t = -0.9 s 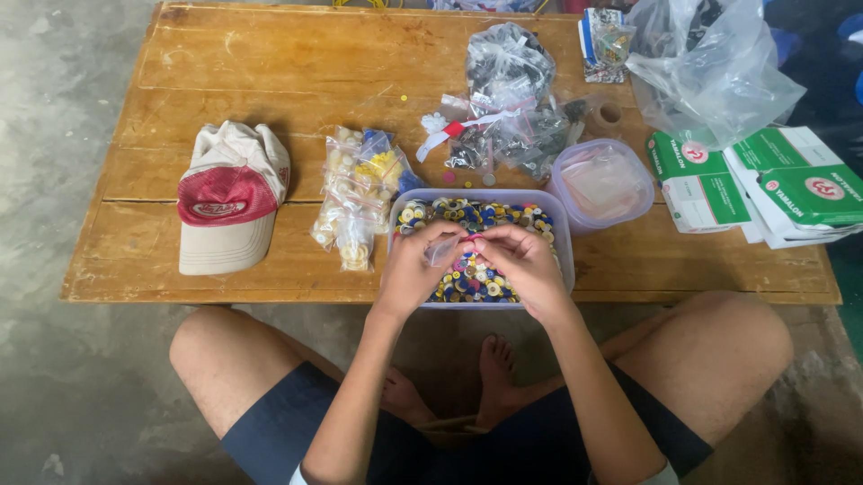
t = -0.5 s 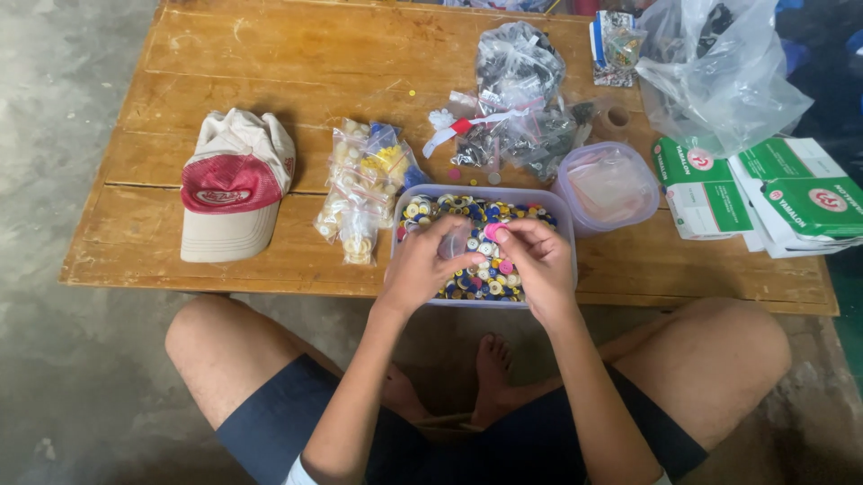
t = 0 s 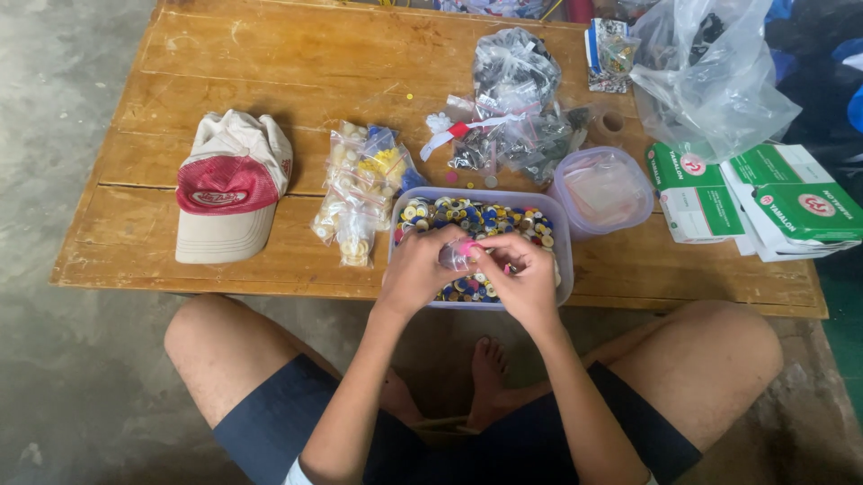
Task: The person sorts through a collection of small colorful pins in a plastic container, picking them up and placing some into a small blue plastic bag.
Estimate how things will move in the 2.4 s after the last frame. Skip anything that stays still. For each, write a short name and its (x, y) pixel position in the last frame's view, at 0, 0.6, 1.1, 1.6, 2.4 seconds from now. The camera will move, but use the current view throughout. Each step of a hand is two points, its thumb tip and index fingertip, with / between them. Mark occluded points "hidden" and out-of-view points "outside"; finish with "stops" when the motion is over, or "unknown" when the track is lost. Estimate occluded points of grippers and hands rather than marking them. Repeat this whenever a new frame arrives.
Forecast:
small clear plastic bag: (454, 256) (440, 235) (436, 229) (452, 242) (447, 235)
pink button: hidden (459, 265) (459, 263) (483, 234) hidden
left hand: (475, 272)/(472, 246) (467, 227)/(456, 224) (448, 221)/(439, 198) (475, 255)/(464, 212) (471, 242)/(464, 219)
right hand: (471, 252)/(474, 243) (460, 266)/(455, 257) (456, 273)/(456, 264) (486, 242)/(487, 232) (480, 249)/(481, 239)

